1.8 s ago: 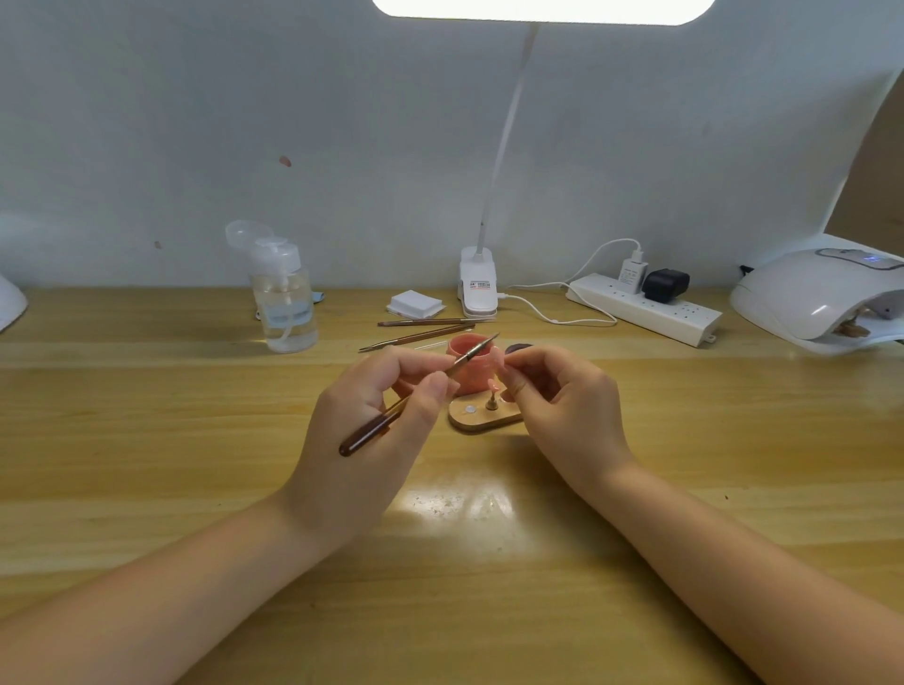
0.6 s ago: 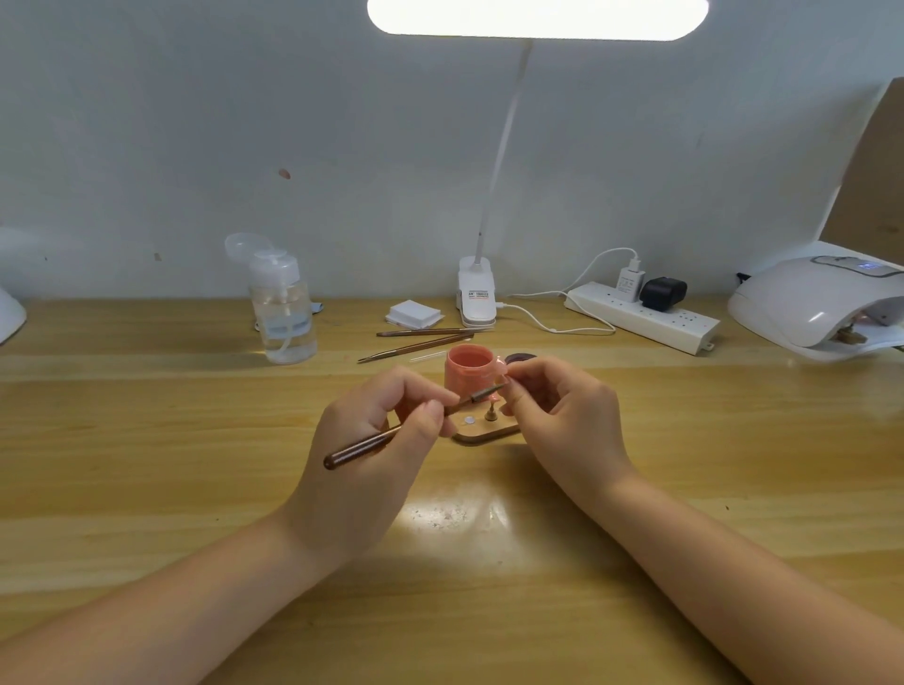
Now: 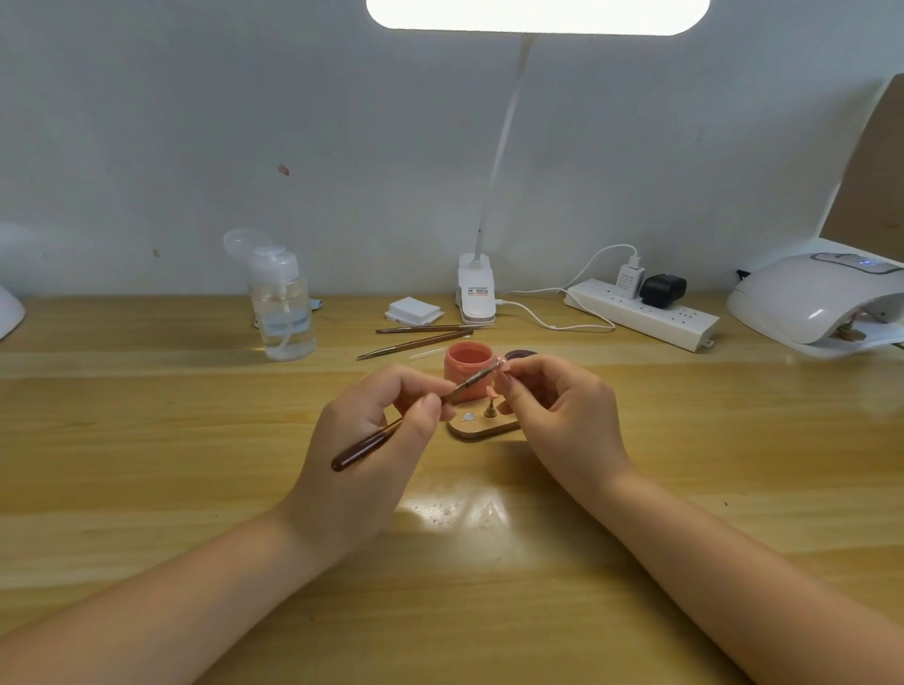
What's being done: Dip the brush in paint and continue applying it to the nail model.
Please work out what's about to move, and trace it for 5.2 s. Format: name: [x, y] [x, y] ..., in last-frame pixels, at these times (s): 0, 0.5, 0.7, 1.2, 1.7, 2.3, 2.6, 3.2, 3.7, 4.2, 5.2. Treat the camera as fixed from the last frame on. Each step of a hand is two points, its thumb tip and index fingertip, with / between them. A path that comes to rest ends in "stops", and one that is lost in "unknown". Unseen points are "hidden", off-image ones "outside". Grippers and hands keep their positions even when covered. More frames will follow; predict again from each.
brown-handled nail brush: [417, 414] [409, 420] [420, 413] [403, 427] [409, 400] [400, 410] [400, 417] [424, 419] [409, 378] [454, 308] [416, 376]
left hand: [439, 396]/[460, 394] [438, 396]/[457, 398] [450, 395]/[466, 390] [433, 398]/[456, 401] [435, 379]/[452, 376] [424, 388]/[442, 389] [426, 389]/[447, 397] [446, 405]/[468, 394] [434, 362]/[445, 377] [462, 317]/[463, 324] [444, 359]/[462, 352]

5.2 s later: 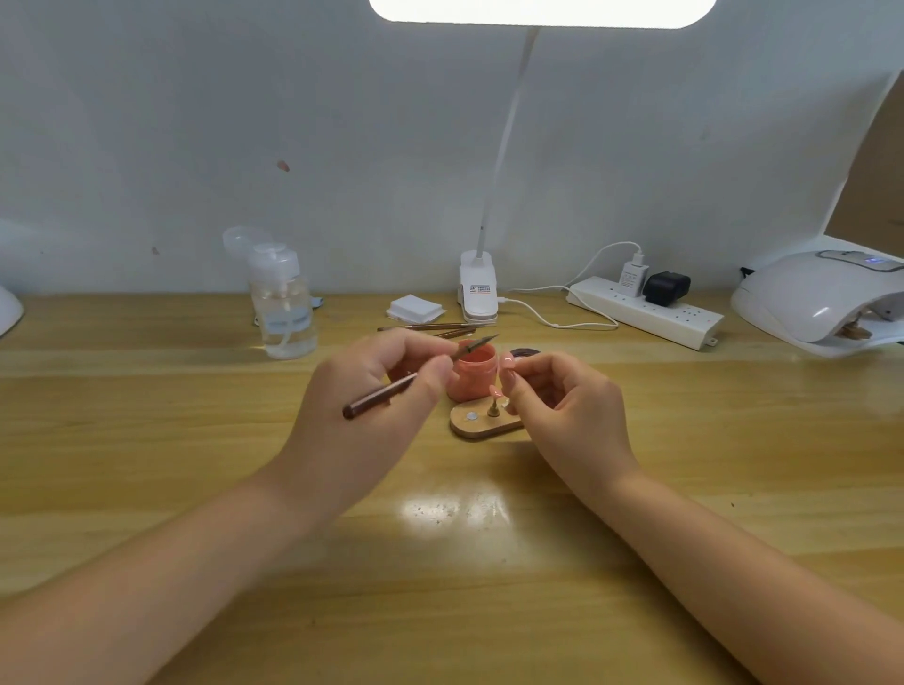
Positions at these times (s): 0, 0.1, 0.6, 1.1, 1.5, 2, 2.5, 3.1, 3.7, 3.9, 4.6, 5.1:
brown-handled nail brush: [420, 376] [426, 386] [413, 437] [423, 404] [424, 427] [394, 412] [370, 392] [371, 396] [372, 397] [371, 397] [372, 396] [424, 411]
wooden nail model stand: [489, 419] [489, 419] [489, 419] [489, 419] [489, 419] [489, 419] [489, 419] [489, 419] [507, 414] [510, 411] [495, 418] [495, 418]
pink nail tip on metal peg: [507, 366] [505, 366] [508, 368] [504, 368] [507, 368] [524, 359] [464, 402] [470, 406] [470, 406] [466, 409] [450, 410] [450, 410]
pink nail tip on metal peg: hidden hidden hidden hidden hidden hidden [557, 382] [557, 382] [557, 382] [561, 391] [545, 397] [534, 343]
left hand: [448, 358]/[466, 351] [457, 375]/[478, 363] [446, 405]/[466, 409] [450, 389]/[473, 377] [450, 406]/[470, 401] [416, 387]/[440, 386] [386, 370]/[403, 363] [389, 375]/[404, 371] [391, 375]/[403, 372] [390, 374]/[404, 371] [385, 377]/[404, 371] [449, 399]/[460, 359]
right hand: [502, 377]/[503, 372] [503, 377]/[505, 373] [503, 378]/[504, 372] [499, 378]/[499, 375] [500, 380]/[501, 376] [514, 368]/[518, 364] [468, 397]/[468, 411] [580, 400]/[604, 407] [554, 416]/[557, 390] [557, 417]/[561, 385] [533, 399]/[535, 397] [530, 355]/[532, 331]

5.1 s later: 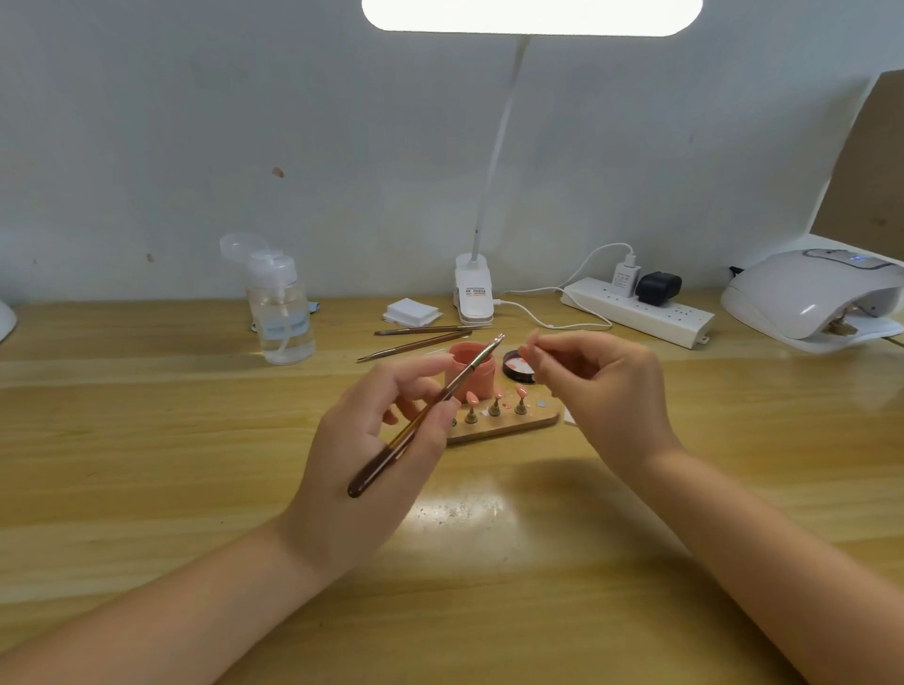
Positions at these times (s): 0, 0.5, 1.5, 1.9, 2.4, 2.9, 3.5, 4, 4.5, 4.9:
brown-handled nail brush: [427, 414] [416, 432] [429, 414] [432, 422] [420, 434] [409, 423] [366, 392] [338, 370] [350, 359] [347, 359]
wooden nail model stand: [496, 419] [496, 419] [496, 419] [496, 419] [496, 419] [496, 419] [496, 419] [494, 399] [478, 359] [477, 361]
pink nail tip on metal peg: [453, 418] [453, 418] [453, 418] [453, 418] [453, 418] [453, 418] [453, 418] [438, 408] [417, 345] [416, 341]
pink nail tip on metal peg: [533, 346] [509, 357] [514, 350] [511, 352] [514, 354] [563, 348] [543, 391] [543, 384] [540, 353] [537, 355]
left hand: [450, 402]/[460, 363] [442, 409]/[463, 400] [456, 403]/[473, 377] [458, 409]/[478, 389] [443, 410]/[466, 404] [434, 402]/[453, 395] [385, 371]/[399, 366] [352, 350]/[364, 345] [372, 336]/[365, 324] [370, 334]/[367, 327]
right hand: [527, 357]/[529, 333] [511, 366]/[503, 344] [516, 366]/[510, 350] [513, 369]/[507, 351] [514, 368]/[508, 355] [554, 354]/[553, 348] [520, 402]/[531, 387] [536, 414]/[533, 355] [527, 388]/[538, 332] [524, 388]/[536, 341]

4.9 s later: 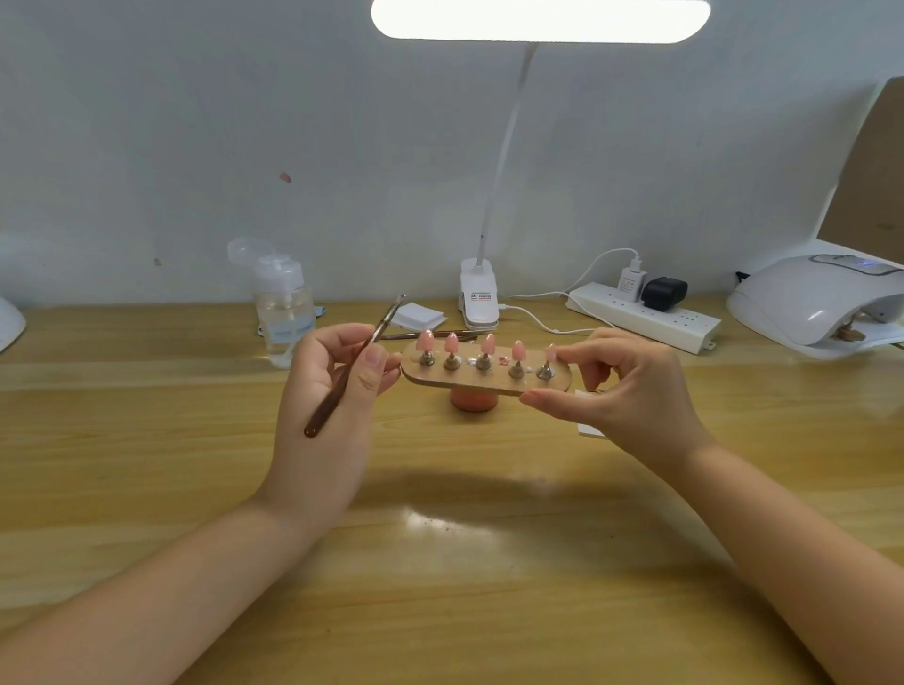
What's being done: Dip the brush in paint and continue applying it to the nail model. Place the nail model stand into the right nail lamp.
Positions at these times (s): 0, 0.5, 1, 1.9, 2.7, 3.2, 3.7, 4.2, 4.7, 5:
brown-handled nail brush: [355, 364] [349, 372] [453, 354] [577, 319] [731, 347] [718, 351] stops
wooden nail model stand: [486, 369] [509, 353] [678, 313] [730, 292] outside [886, 319] [863, 328] [869, 321] stops
pink nail tip on metal peg: [425, 347] [451, 332] [621, 288] [667, 272] outside hidden hidden hidden hidden hidden
pink nail tip on metal peg: [547, 363] [572, 345] [739, 314] [784, 305] outside outside hidden hidden hidden hidden
wooden nail model stand: [849, 335] [849, 335] [849, 335] [849, 335] [849, 335] [849, 335] [849, 335] [853, 331] outside outside
left hand: [378, 340]/[375, 333] [366, 354]/[369, 342] [474, 333]/[483, 328] [607, 291]/[603, 290] [743, 337]/[753, 334] [738, 332]/[748, 331] [733, 336]/[741, 332] [731, 336]/[735, 332] stops
right hand: [532, 394]/[543, 348] [557, 377]/[568, 343] [723, 341]/[727, 321] [754, 340]/[770, 302] outside [882, 321]/outside [888, 340]/[884, 338] [822, 339]/[835, 345] outside outside

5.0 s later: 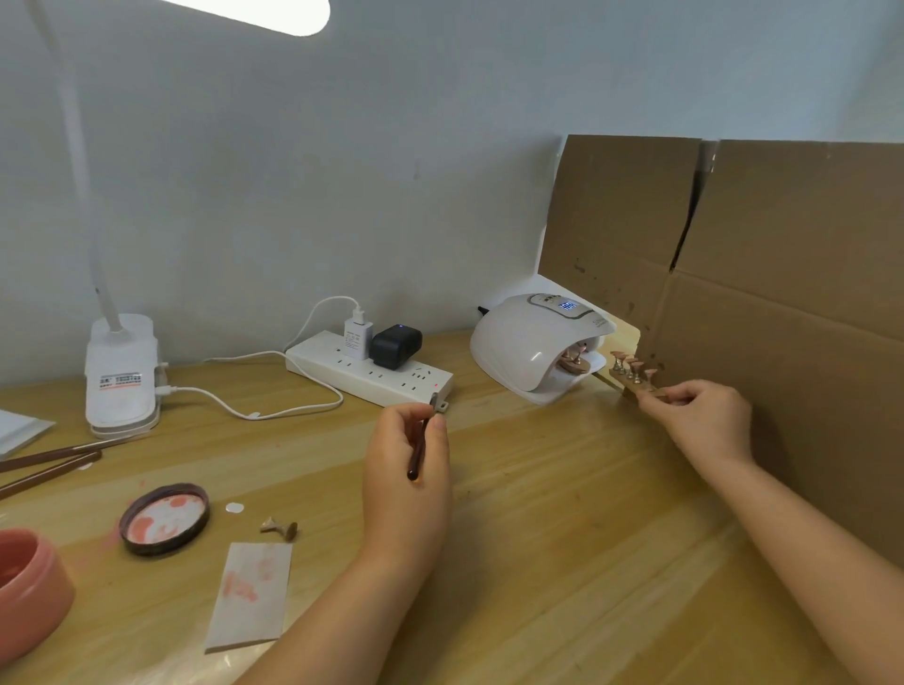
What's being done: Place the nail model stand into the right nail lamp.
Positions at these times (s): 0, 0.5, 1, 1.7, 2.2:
wooden nail model stand: [634, 381] [607, 388] hidden hidden hidden
right hand: [636, 393]/[654, 402] [582, 400]/[594, 414] [596, 386]/[592, 374] [550, 313]/[536, 299] [548, 299]/[549, 305]

